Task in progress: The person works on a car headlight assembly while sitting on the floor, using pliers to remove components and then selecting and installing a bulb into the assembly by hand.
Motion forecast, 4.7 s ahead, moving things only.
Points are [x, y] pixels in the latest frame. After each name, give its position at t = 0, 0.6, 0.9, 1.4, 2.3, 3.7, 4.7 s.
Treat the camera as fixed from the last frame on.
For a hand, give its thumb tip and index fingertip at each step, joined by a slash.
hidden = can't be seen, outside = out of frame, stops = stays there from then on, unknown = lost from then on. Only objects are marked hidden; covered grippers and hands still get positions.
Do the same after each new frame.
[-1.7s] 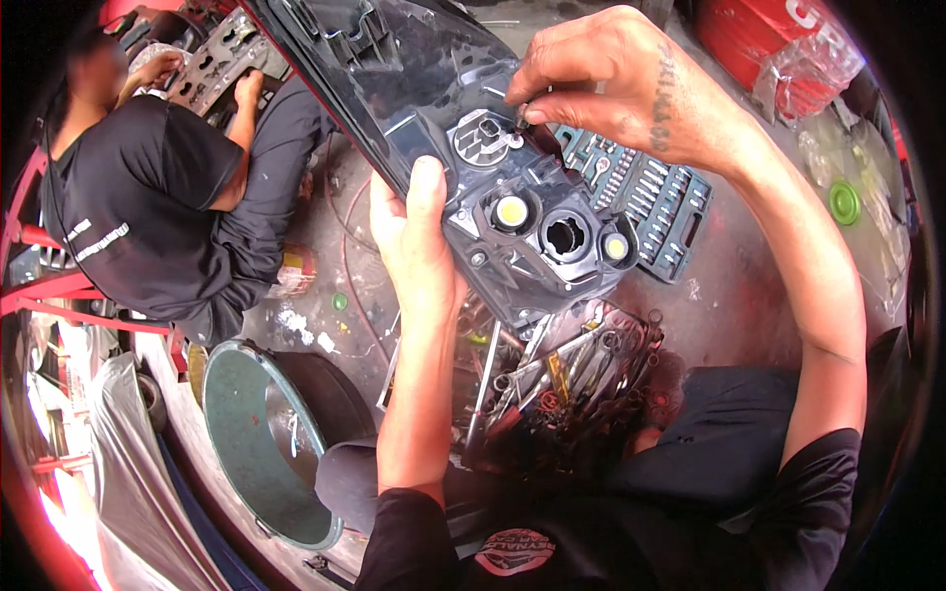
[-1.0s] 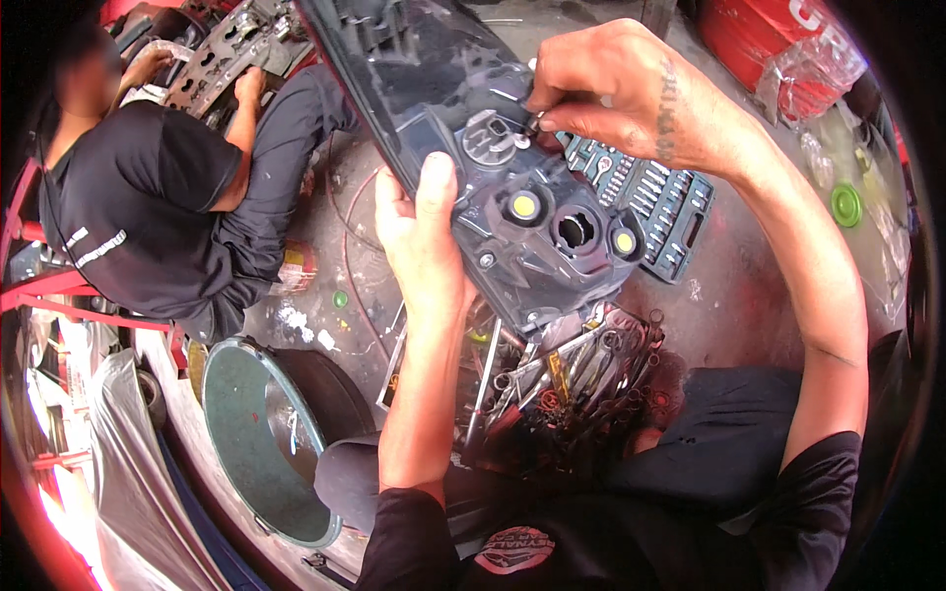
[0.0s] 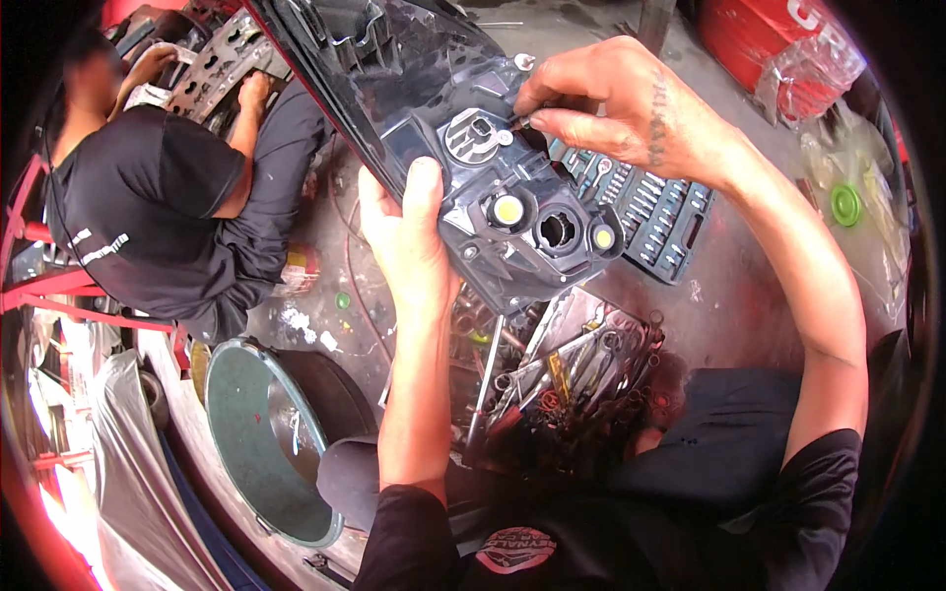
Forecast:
black car headlight assembly: [446, 126] [450, 129] [454, 128] [465, 132] [463, 133] [502, 176] [515, 181]
small chrome bit socket: [523, 121] [517, 122] [519, 120] [514, 126] hidden [668, 193] hidden
left hand: [418, 158]/[400, 128] [430, 158]/[405, 135] [434, 154]/[408, 134] [445, 152]/[416, 140] [432, 145]/[434, 134] [476, 180]/[473, 176] [493, 184]/[496, 179]
right hand: [545, 123]/[530, 103] [530, 122]/[530, 106] [529, 117]/[533, 110] [524, 128]/[533, 118] [583, 124]/[582, 124] [670, 206]/[668, 197] [668, 214]/[669, 210]

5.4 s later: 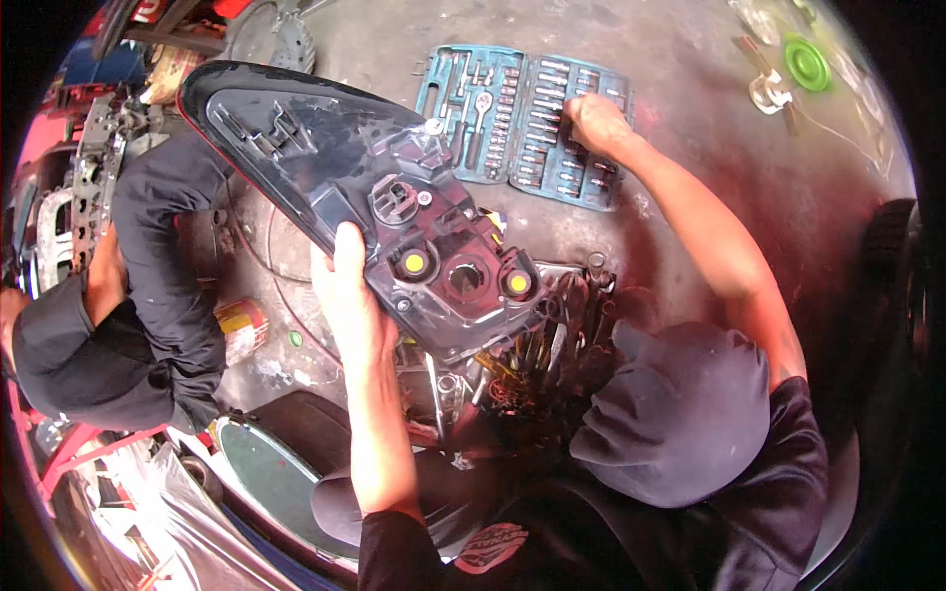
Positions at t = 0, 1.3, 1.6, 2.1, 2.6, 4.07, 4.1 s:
black car headlight assembly: [367, 192] [373, 193] [387, 193] [416, 200] [428, 209] [436, 221] [436, 221]
small chrome bit socket: [569, 112] [554, 142] [555, 146] [493, 190] stops
left hand: [339, 224]/[342, 196] [350, 224]/[345, 190] [356, 223]/[358, 188] [387, 228]/[367, 194] [396, 230]/[373, 202] [421, 231]/[388, 208] [422, 230]/[389, 208]
right hand: [575, 130]/[574, 115] [571, 141]/[531, 119] [571, 147]/[544, 137] [514, 202]/[499, 177] [513, 204]/[506, 173] stops

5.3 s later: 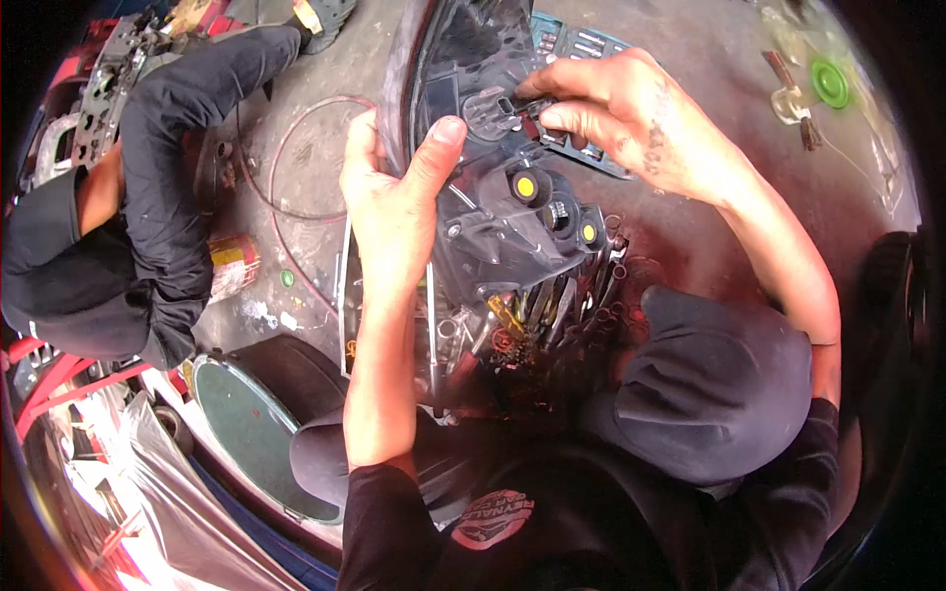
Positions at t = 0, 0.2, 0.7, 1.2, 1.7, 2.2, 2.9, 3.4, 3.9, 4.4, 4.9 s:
black car headlight assembly: [470, 121] [472, 115] [475, 116] [474, 121] [465, 130] [466, 122] [471, 113] [480, 120] [486, 132] stops
left hand: [457, 120]/[424, 108] [456, 117]/[423, 108] [459, 119]/[428, 109] [451, 122]/[428, 119] [442, 125]/[426, 118] [446, 120]/[419, 113] [447, 115]/[421, 111] [455, 121]/[430, 120] [465, 128]/[444, 122] [449, 130]/[439, 120] [454, 130]/[456, 122]
right hand: [549, 119]/[534, 92] [553, 118]/[547, 98] [555, 116]/[550, 105] [561, 118]/[558, 105] [560, 130]/[551, 113] [543, 117]/[549, 102] [547, 112]/[568, 115] [566, 112]/[568, 102] [568, 121]/[565, 113] [562, 129]/[561, 116] [575, 149]/[581, 130]

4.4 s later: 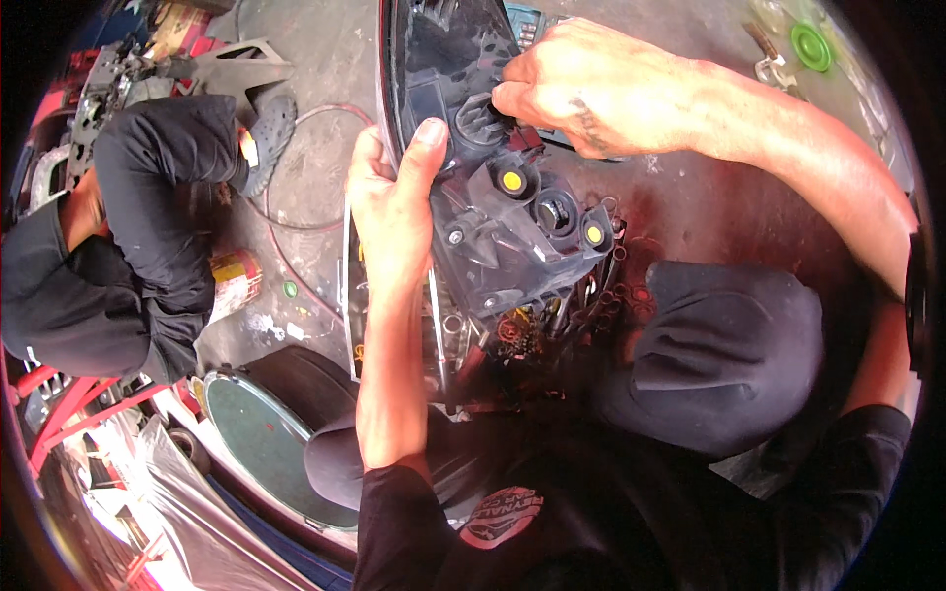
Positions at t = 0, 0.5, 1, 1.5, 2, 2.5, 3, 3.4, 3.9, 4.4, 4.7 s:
black car headlight assembly: [466, 121] [471, 123] [472, 128] [458, 110] [456, 114] [464, 108] [455, 105] [462, 105] [470, 104] stops
small chrome bit socket: hidden hidden hidden [501, 113] [499, 115] hidden hidden hidden [524, 92] [529, 93] [532, 95]
left hand: [429, 125]/[420, 117] [435, 125]/[437, 118] [432, 126]/[448, 120] [418, 115]/[428, 107] [420, 117]/[428, 106] [427, 113]/[429, 105] [416, 111]/[431, 99] [407, 112]/[441, 98] [424, 113]/[437, 101] [426, 113]/[445, 100] [427, 116]/[446, 106]
right hand: [541, 112]/[538, 100] [556, 130]/[560, 112] [558, 141]/[553, 115] [540, 115]/[509, 102] [504, 97]/[522, 98] [514, 90]/[553, 94] [502, 86]/[550, 84] [517, 92]/[549, 91] [528, 95]/[543, 89] [536, 102]/[531, 79] [542, 103]/[531, 80]

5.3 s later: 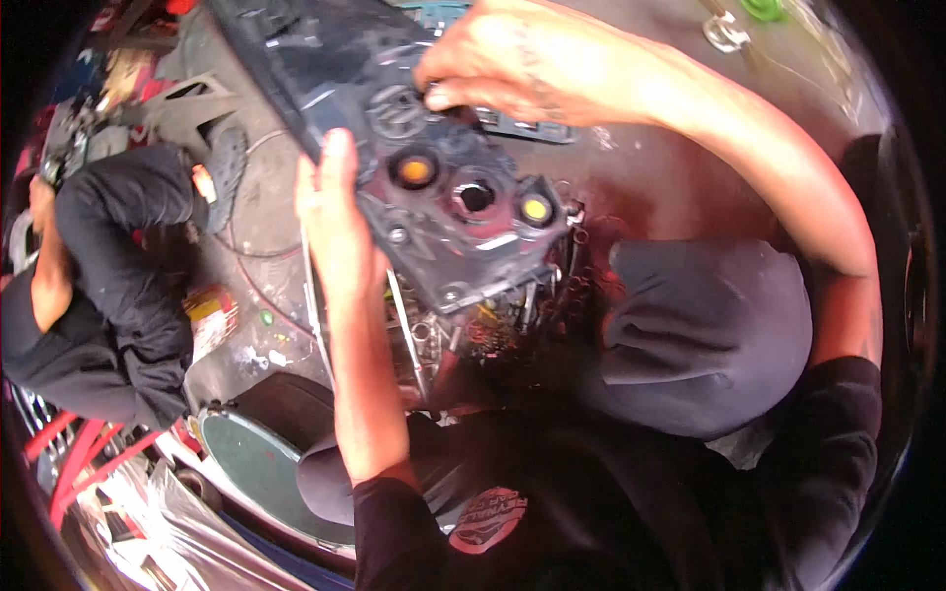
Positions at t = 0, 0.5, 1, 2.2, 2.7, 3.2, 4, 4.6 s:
black car headlight assembly: [372, 112] [360, 111] [343, 118] [336, 146] [317, 226] [323, 228] [322, 219] [333, 215]
small chrome bit socket: [442, 95] [435, 97] hidden [535, 60] [533, 59] [537, 58] hidden hidden
left hand: [333, 132]/[342, 119] [315, 127]/[342, 110] [307, 132]/[333, 117] [298, 168]/[321, 155] [288, 239]/[305, 222] [299, 245]/[302, 229] [294, 242]/[308, 227] [301, 235]/[319, 220]
right hand: [441, 92]/[467, 77] [471, 90]/[478, 89] [568, 42]/[561, 45] [536, 67]/[536, 60] [535, 68]/[537, 63] [538, 68]/[544, 64] [576, 121]/[576, 115] [556, 122]/[558, 115]

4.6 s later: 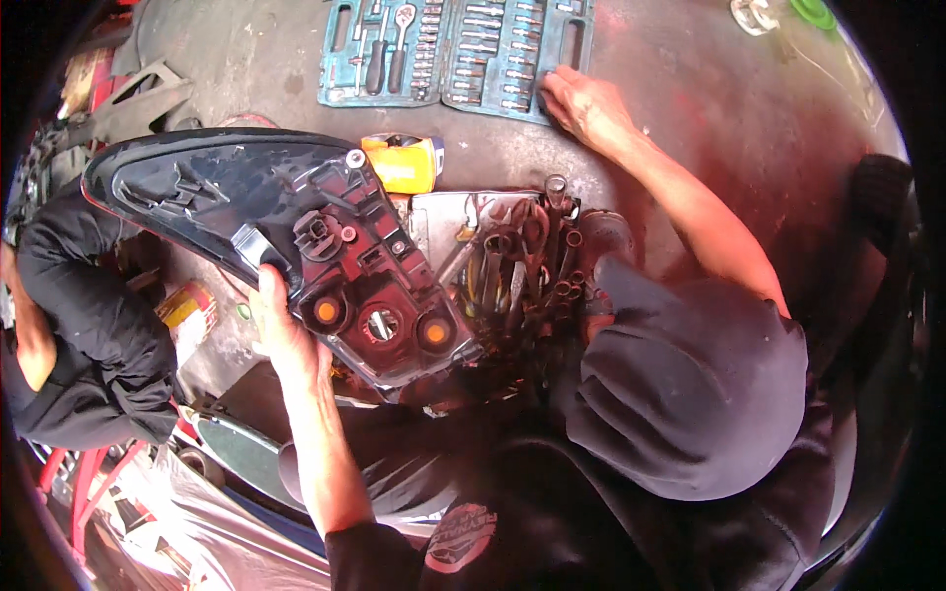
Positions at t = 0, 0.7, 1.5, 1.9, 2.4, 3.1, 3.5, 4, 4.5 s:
black car headlight assembly: [288, 236] [317, 208] [352, 209] [365, 207] [367, 212] [370, 202] [353, 191] [327, 209] [331, 205]
small chrome bit socket: [545, 92] [492, 93] [432, 163] [427, 170] [429, 177] [428, 175] [444, 184] [592, 77] [557, 75]
left hand: [254, 271]/[275, 239] [283, 245]/[292, 212] [326, 229]/[303, 200] [341, 222]/[318, 202] [336, 223]/[325, 212] [341, 216]/[325, 200] [312, 226]/[312, 198] [299, 236]/[302, 203] [303, 231]/[308, 202]
right hand: [549, 98]/[552, 90] [506, 102]/[492, 93] [440, 181]/[425, 154] [433, 186]/[421, 163] [433, 192]/[416, 174] [436, 189]/[426, 166] [460, 192]/[436, 170] [596, 78]/[598, 76] [564, 96]/[561, 89]

